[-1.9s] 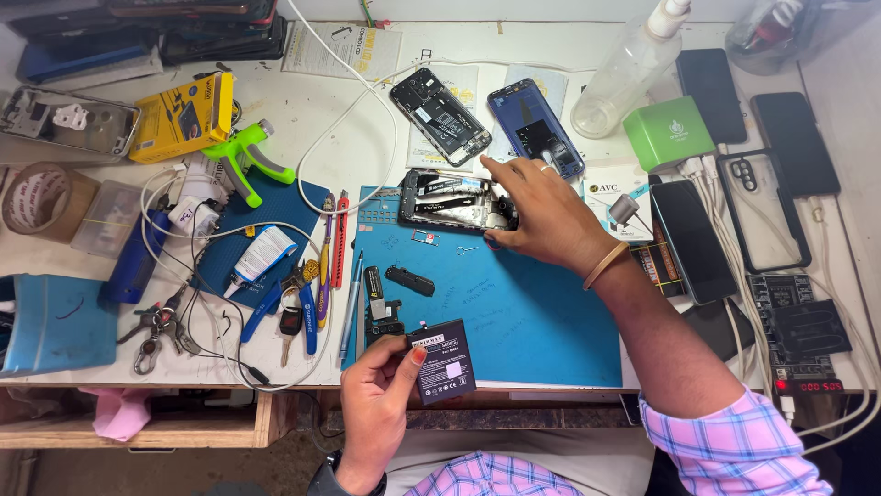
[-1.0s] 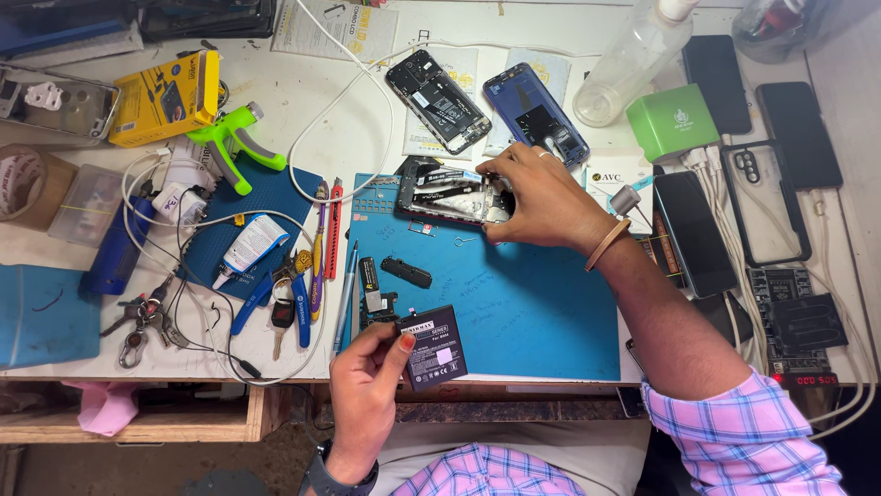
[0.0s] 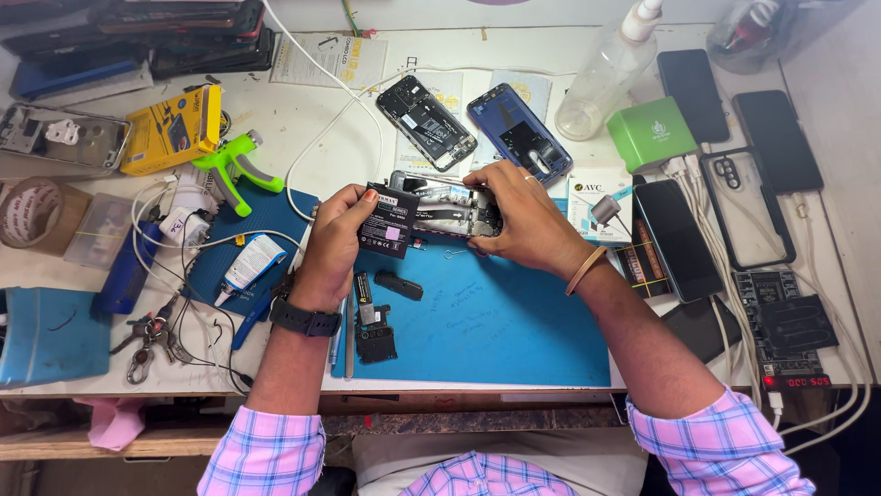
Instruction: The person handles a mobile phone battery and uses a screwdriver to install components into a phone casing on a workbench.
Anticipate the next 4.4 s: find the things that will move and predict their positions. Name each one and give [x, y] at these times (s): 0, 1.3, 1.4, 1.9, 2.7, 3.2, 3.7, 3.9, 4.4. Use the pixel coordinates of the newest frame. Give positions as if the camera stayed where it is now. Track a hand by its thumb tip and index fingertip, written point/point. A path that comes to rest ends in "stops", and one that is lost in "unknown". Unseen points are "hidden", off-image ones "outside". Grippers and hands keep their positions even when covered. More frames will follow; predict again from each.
black phone battery: [388, 222] hidden hidden hidden hidden hidden hidden hidden [443, 490]
opened phone chassis: [445, 208] [574, 286] [576, 290] [591, 304] [490, 312] [506, 320] [546, 310] [535, 311] [497, 318]
red phone back cover: hidden [486, 269] [486, 269] [482, 258] [433, 218] [426, 221] stops
left hand: [371, 192]/[385, 206] [475, 339]/[453, 332] [478, 339]/[472, 325] [459, 329]/[461, 329] [391, 258]/[377, 242] [456, 311]/[448, 299] [503, 350]/[493, 365] [478, 366]/[459, 410] [495, 415]/[465, 454]
right hand: [473, 244]/[469, 184] [595, 335]/[617, 266] [595, 341]/[617, 270] [610, 356]/[632, 286] [522, 351]/[526, 289] [541, 354]/[538, 306] [563, 307]/[555, 278] [542, 297]/[531, 254] [486, 307]/[471, 286]

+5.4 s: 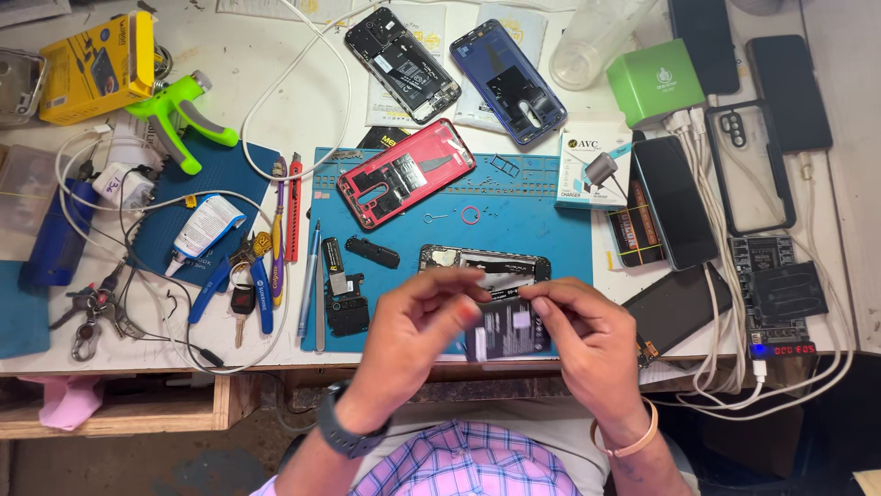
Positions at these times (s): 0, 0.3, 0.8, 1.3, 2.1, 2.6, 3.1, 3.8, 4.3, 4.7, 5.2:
black phone battery: [504, 331] [439, 278] [444, 268] [503, 285] [504, 286] [494, 284] stops
left hand: [467, 305]/[476, 282] [412, 288]/[417, 266] [416, 261]/[422, 237] [487, 277]/[488, 254] [491, 308]/[494, 280] [454, 297]/[457, 271] [462, 310]/[463, 277] [438, 301]/[449, 268] [450, 302]/[453, 269] [458, 292]/[458, 270] [443, 313]/[450, 252]
right hand: [538, 303]/[526, 293] [514, 296]/[533, 232] [530, 287]/[530, 246] [551, 283]/[553, 271] [552, 282]/[556, 275] [549, 281]/[556, 266] [517, 303]/[535, 270] [469, 309]/[471, 264] [472, 309]/[471, 265] [478, 317]/[479, 272] [483, 318]/[472, 266]

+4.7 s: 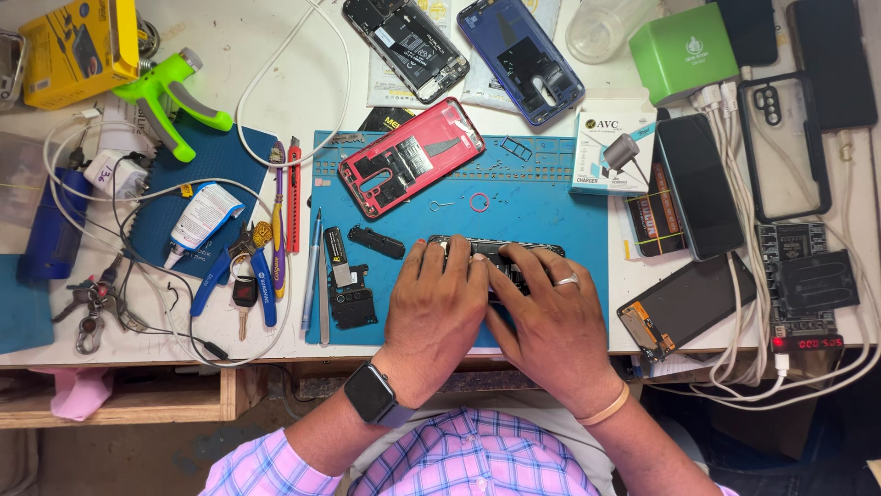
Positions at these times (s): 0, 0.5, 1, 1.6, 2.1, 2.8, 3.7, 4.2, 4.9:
black phone battery: [504, 271] [504, 271] [509, 297] [484, 322] [494, 344] [488, 300] [487, 314] [489, 318] hidden
opened phone chassis: [497, 270] [495, 275] [493, 280] [481, 301] [497, 320] [501, 281] [511, 296] stops
left hand: [467, 285]/[468, 261] [452, 306]/[459, 244] [446, 293]/[415, 242] [465, 291]/[471, 254] [473, 295]/[488, 269] [517, 351]/[506, 300] [496, 356]/[515, 290] [497, 352]/[523, 288] [499, 342]/[524, 279]
right hand: [488, 310]/[490, 264] [494, 313]/[483, 259] [485, 317]/[501, 260] [512, 338]/[525, 259] [517, 320]/[513, 295] [519, 289]/[522, 264] [528, 329]/[522, 236] [526, 332]/[527, 236] [520, 322]/[531, 240]

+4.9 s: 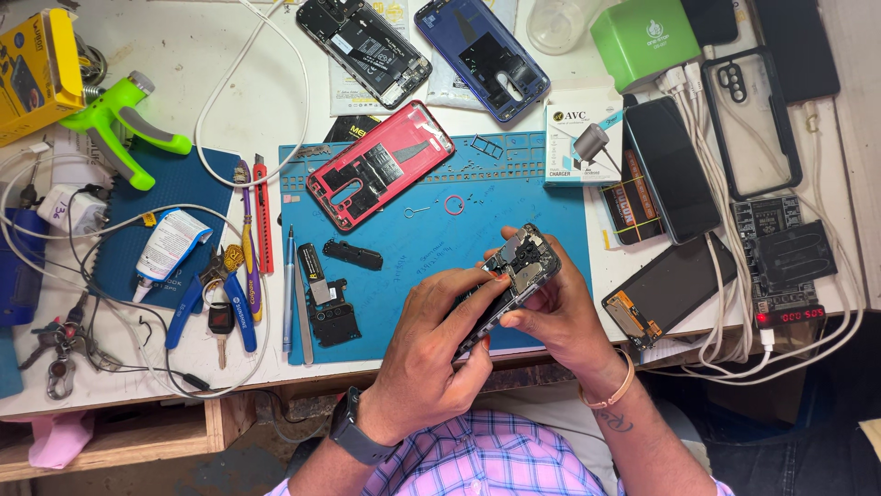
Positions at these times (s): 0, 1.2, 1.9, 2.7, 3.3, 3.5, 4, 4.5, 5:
black phone battery: hidden [485, 298] [476, 289] [484, 292] hidden hidden hidden [475, 288] [453, 287]
opened phone chassis: [496, 295] [499, 290] [494, 279] [505, 279] [505, 282] [506, 282] [504, 281] [501, 279] [471, 283]
left hand: [482, 343]/[500, 278] [459, 376]/[455, 343] [480, 341]/[495, 297] [496, 329]/[510, 276] [491, 327]/[511, 276] [490, 329]/[513, 274] [489, 326]/[514, 270] [458, 357]/[410, 258] [422, 335]/[408, 257]
right hand: [502, 320]/[508, 233] [534, 251]/[503, 220] [543, 258]/[510, 214] [566, 280]/[517, 217] [556, 287]/[520, 233] [555, 286]/[521, 233] [550, 280]/[520, 230] [560, 294]/[530, 217] [523, 322]/[526, 235]

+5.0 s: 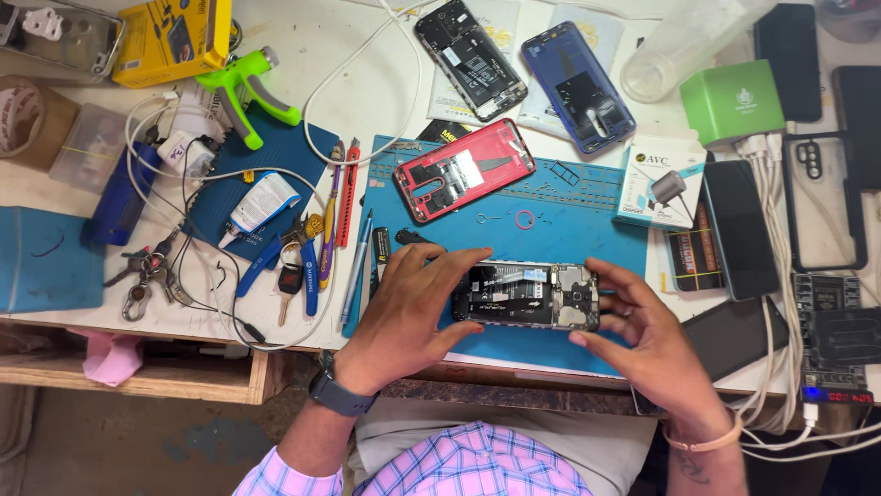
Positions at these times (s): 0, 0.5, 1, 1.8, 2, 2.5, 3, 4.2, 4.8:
light blue screwdriver: [357, 269] [357, 269] [357, 269] [350, 259] [331, 261] [411, 285] [431, 247] [485, 248] [473, 244]
left hand: [476, 331]/[485, 253] [468, 324]/[469, 275] [393, 295]/[391, 283] [341, 294]/[324, 304] [323, 281]/[306, 273] [433, 292]/[421, 264] [467, 264]/[452, 214] [478, 261]/[499, 226] [480, 255]/[486, 217]
right hand: [570, 342]/[586, 262] [558, 342]/[580, 266] [537, 334]/[549, 277] [497, 325]/[499, 285] stops

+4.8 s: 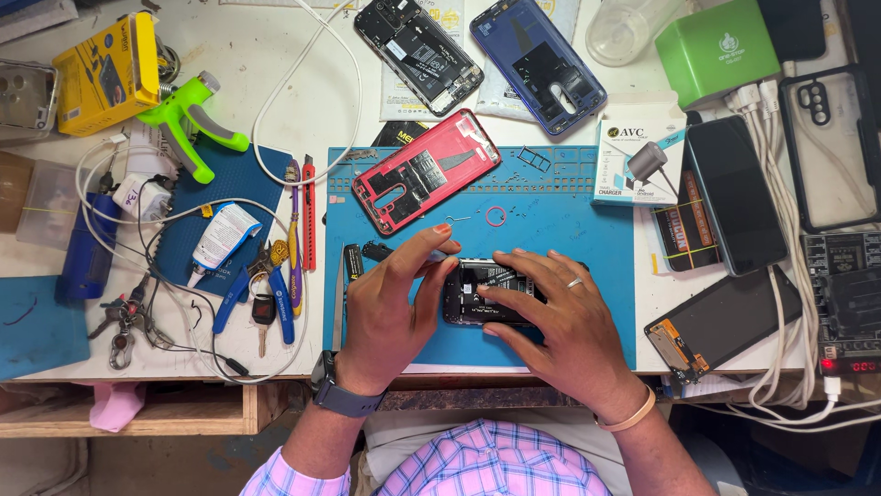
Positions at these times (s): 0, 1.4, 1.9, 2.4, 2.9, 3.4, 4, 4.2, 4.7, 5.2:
light blue screwdriver: [438, 255] [457, 254] [446, 252] [440, 255] [440, 252] [440, 249] [450, 260] stops
left hand: [448, 264]/[439, 229] [473, 257]/[470, 220] [462, 256]/[456, 216] [472, 252]/[455, 221] [466, 261]/[475, 224] [476, 241]/[453, 211] [473, 256]/[461, 222] [469, 252]/[460, 223] [474, 245]/[461, 213] [467, 255]/[453, 215]
right hand: [486, 332]/[485, 291] [492, 337]/[503, 268] [539, 337]/[585, 248] [537, 337]/[580, 248] [541, 336]/[579, 251] [541, 333]/[580, 250] [539, 335]/[575, 253] [540, 336]/[577, 252] [538, 333]/[583, 244] [543, 330]/[574, 251]

